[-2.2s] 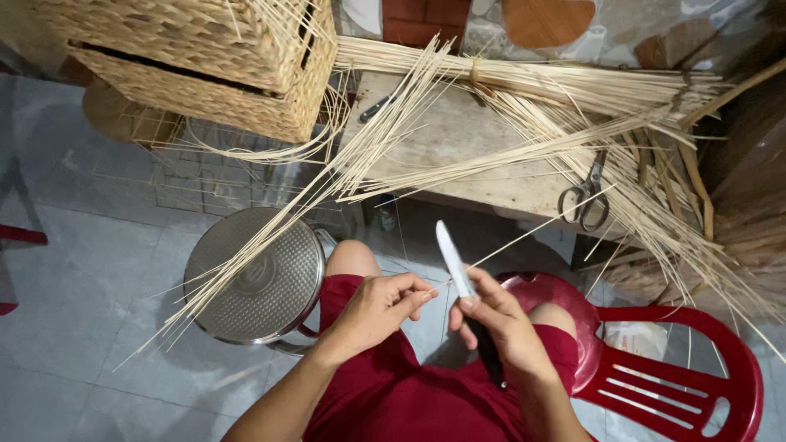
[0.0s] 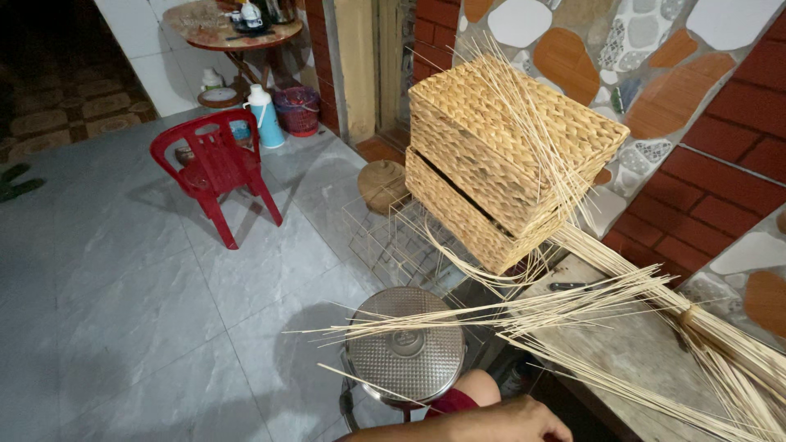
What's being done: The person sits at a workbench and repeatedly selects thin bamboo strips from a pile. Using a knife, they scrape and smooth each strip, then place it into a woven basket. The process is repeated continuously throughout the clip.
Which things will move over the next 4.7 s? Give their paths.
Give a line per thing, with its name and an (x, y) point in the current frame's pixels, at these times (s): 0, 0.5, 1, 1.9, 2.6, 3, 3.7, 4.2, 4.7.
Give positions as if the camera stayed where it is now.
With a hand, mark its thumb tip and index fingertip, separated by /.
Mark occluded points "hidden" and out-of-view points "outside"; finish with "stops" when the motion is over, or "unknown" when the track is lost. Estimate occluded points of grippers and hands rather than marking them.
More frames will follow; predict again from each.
thin bamboo strip: (424, 405) (454, 349) (494, 273) outside outside outside (532, 428) (505, 339) (522, 235)
left hand: outside (551, 373)/(555, 369) (543, 317)/(548, 315) (581, 437)/(586, 430) outside (524, 431)/(527, 437) (482, 406)/(488, 410) (502, 353)/(514, 348) (525, 243)/(533, 231)

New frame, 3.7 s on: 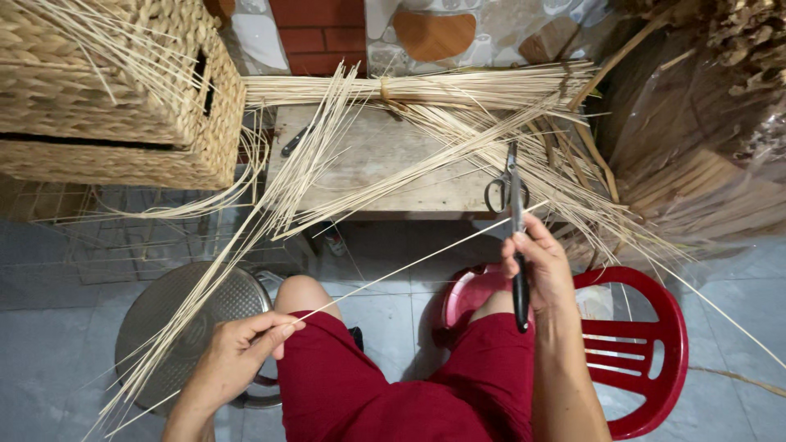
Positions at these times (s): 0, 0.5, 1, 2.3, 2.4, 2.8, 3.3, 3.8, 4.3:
black-handled knife: (518, 252) (460, 277) (409, 283) (460, 246) (466, 263) (509, 332) (531, 365) (533, 195) (453, 220)
thin bamboo strip: (338, 301) (248, 264) (153, 149) hidden hidden hidden hidden hidden hidden
left hand: (289, 328)/(299, 322) (256, 279)/(263, 263) (163, 159)/(164, 135) (160, 105)/(146, 93) (184, 137)/(174, 121) (311, 352)/(320, 334) (332, 289)/(325, 293) (468, 246)/(473, 232) (453, 253)/(452, 251)
right hand: (518, 236)/(513, 214) (451, 266)/(447, 255) (400, 289)/(391, 278) (442, 245)/(428, 245) (444, 257)/(434, 263) (486, 317)/(480, 321) (506, 339)/(505, 344) (534, 175)/(513, 172) (500, 226)/(489, 230)

